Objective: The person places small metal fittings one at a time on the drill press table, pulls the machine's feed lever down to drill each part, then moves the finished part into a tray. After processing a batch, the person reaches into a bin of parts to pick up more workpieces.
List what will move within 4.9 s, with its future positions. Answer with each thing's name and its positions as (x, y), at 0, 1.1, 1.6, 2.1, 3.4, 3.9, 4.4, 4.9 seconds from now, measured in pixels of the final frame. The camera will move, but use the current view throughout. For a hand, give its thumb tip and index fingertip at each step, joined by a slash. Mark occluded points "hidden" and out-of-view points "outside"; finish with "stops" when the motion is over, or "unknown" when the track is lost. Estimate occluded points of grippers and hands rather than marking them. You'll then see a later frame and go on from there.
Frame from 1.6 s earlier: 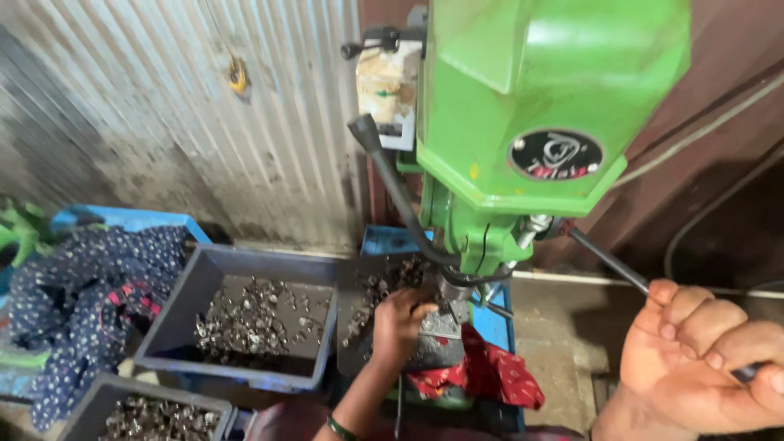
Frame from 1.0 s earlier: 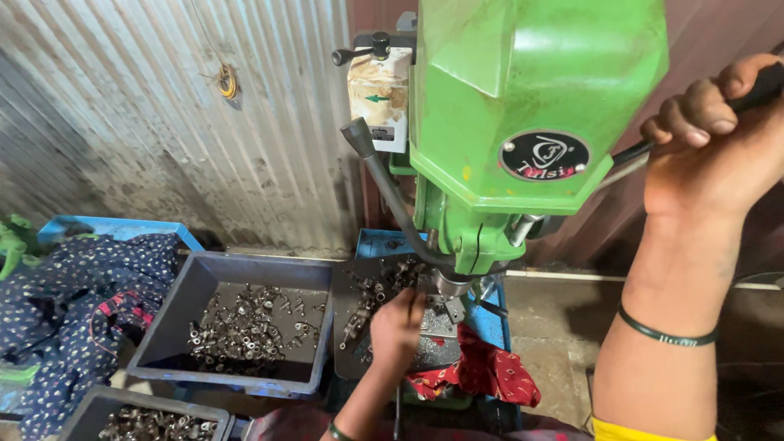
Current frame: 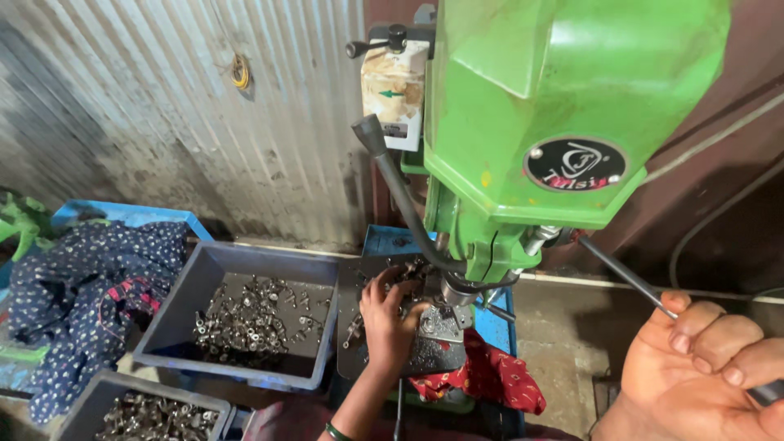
drill press feed lever: (664, 307) hidden hidden hidden (718, 218) (667, 308) (716, 156) (722, 183)
small metal fitting: hidden hidden hidden (394, 294) (438, 309) (438, 304) (426, 300) (430, 315)
left hand: (428, 306)/(414, 283) (404, 293)/(376, 256) (391, 279)/(378, 253) (402, 281)/(405, 276) (439, 315)/(430, 301) (435, 309)/(430, 297) (427, 301)/(418, 310) (430, 323)/(424, 309)

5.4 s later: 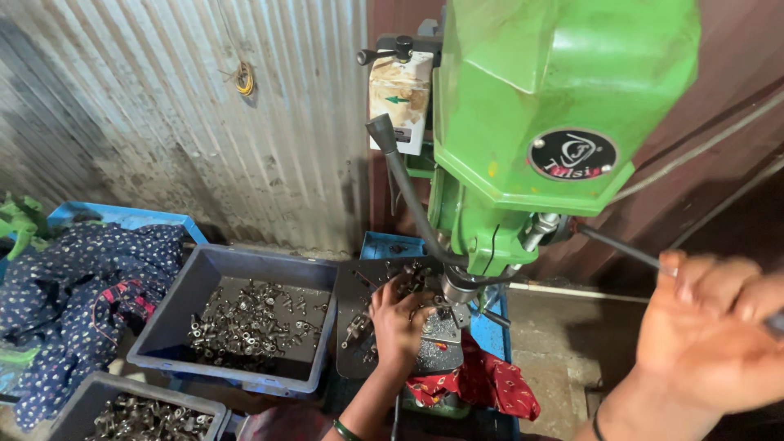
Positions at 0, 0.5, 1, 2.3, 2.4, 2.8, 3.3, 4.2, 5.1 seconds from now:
drill press feed lever: (665, 267) (651, 295) (685, 181) (683, 186) (683, 186) (682, 186) (652, 297) (684, 178) (646, 296)
small metal fitting: (435, 303) (427, 302) (312, 280) hidden hidden hidden hidden hidden hidden
small metal fitting: hidden hidden hidden (418, 312) (423, 312) (434, 310) (436, 304) (415, 308) (432, 303)
left hand: (435, 312)/(427, 293) (426, 308)/(412, 285) (341, 286)/(312, 267) (432, 320)/(420, 296) (436, 320)/(427, 298) (438, 317)/(428, 301) (434, 308)/(428, 301) (422, 310)/(419, 304) (429, 312)/(429, 295)
right hand: outside/(725, 327) (777, 386)/(698, 357) (775, 161)/(743, 192) outside/(748, 200) outside/(750, 198) outside/(746, 200) (781, 368)/(706, 362) outside/(746, 185) (772, 362)/(697, 351)

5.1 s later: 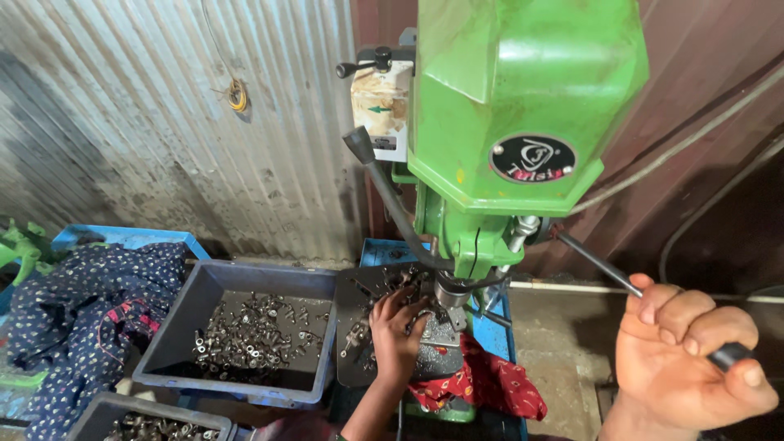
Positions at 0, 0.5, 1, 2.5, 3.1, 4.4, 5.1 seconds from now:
drill press feed lever: (637, 293) (650, 260) (664, 178) (637, 289) (656, 161) (641, 289) (674, 140)
left hand: (426, 318)/(425, 301) (418, 316)/(413, 300) (379, 308)/(370, 291) (435, 311)/(427, 299) (424, 302)/(424, 305) (427, 311)/(418, 293) (425, 314)/(419, 300)
right hand: (766, 354)/(691, 346) (777, 304)/(706, 303) (764, 160)/(722, 195) (754, 363)/(680, 351) (780, 127)/(716, 169) (762, 361)/(690, 347) (765, 104)/(741, 144)

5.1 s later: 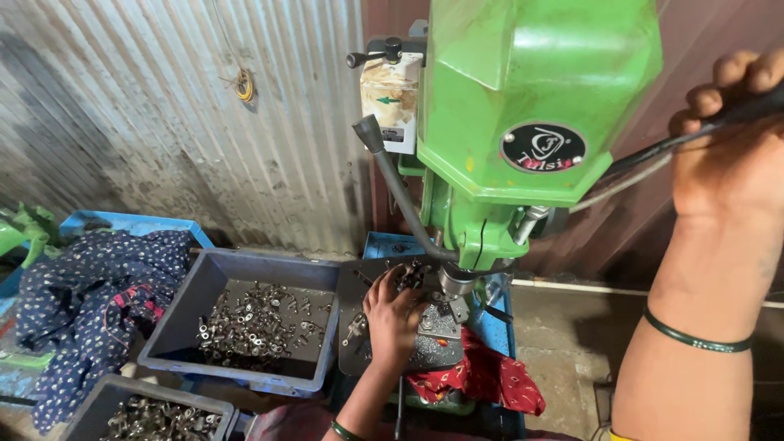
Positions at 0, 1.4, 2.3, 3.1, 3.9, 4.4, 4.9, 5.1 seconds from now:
drill press feed lever: (682, 138) (674, 141) (672, 147) (646, 291) (670, 162) (669, 185) (641, 284) (642, 288)
left hand: (427, 307)/(421, 292) (383, 289)/(372, 274) (443, 303)/(428, 290) (439, 312)/(425, 295) (428, 297)/(425, 310) (428, 315)/(421, 307) (430, 304)/(422, 284) (419, 302)/(408, 278)
right hand: (776, 104)/(751, 143) (758, 108)/(735, 138) (776, 118)/(734, 154) (769, 343)/(714, 350) outside/(752, 178) outside/(764, 186) (769, 354)/(703, 352) (764, 358)/(703, 351)

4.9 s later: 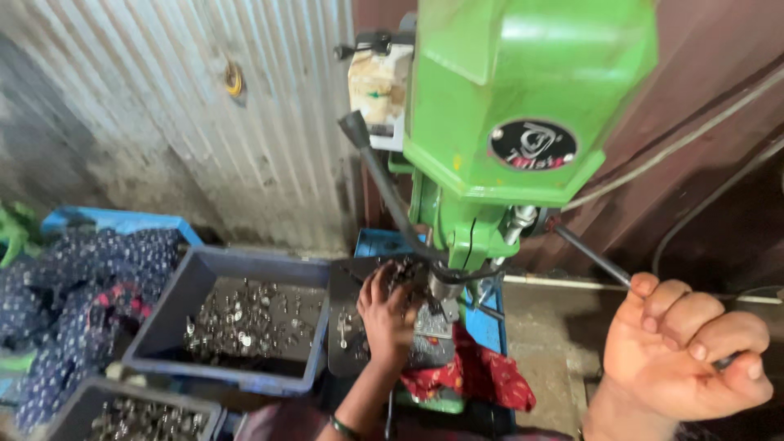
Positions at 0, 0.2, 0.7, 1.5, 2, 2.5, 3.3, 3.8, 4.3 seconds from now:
drill press feed lever: (632, 284) (633, 289) (662, 172) (658, 182) (657, 182) (653, 210) (642, 256) (647, 137) (653, 166)
small metal fitting: (423, 299) (404, 294) (329, 270) hidden hidden hidden hidden hidden hidden
small metal fitting: hidden hidden hidden (368, 303) (413, 304) (426, 301) (411, 297) (407, 303) (420, 308)
left hand: (421, 303)/(413, 283) (410, 301)/(398, 277) (362, 292)/(356, 277) (382, 309)/(371, 292) (426, 315)/(413, 291) (439, 310)/(421, 291) (412, 300)/(405, 306) (408, 306)/(404, 301) (421, 314)/(414, 304)
right hand: (760, 356)/(693, 353) (754, 360)/(693, 352) (755, 151)/(732, 205) (751, 152)/(727, 213) (780, 159)/(734, 210) (780, 240)/(721, 261) outside/(714, 292) (783, 93)/(710, 121) outside/(721, 167)

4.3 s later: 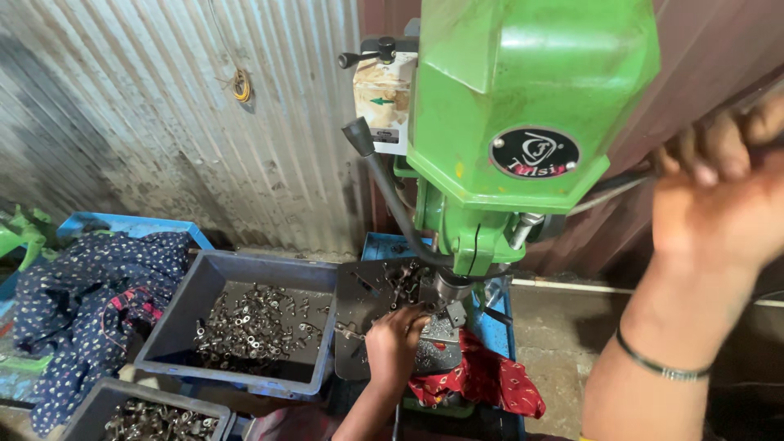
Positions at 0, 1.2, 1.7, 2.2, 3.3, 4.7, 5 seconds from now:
drill press feed lever: (662, 169) (644, 269) (653, 173) (663, 178) (669, 181) (639, 293) (647, 252)
small metal fitting: (426, 312) (420, 303) (300, 297) hidden hidden hidden hidden
small metal fitting: hidden hidden hidden (356, 322) (428, 311) (420, 298) hidden
left hand: (427, 318)/(420, 308) (424, 313)/(416, 293) (340, 310)/(311, 302) (379, 307)/(362, 295) (437, 314)/(420, 307) (421, 298)/(394, 275) (394, 290)/(378, 277)
right hand: outside/(732, 170) (778, 331)/(710, 318) (758, 146)/(729, 181) (776, 147)/(740, 187) outside/(739, 208) (762, 366)/(680, 357) outside/(716, 289)

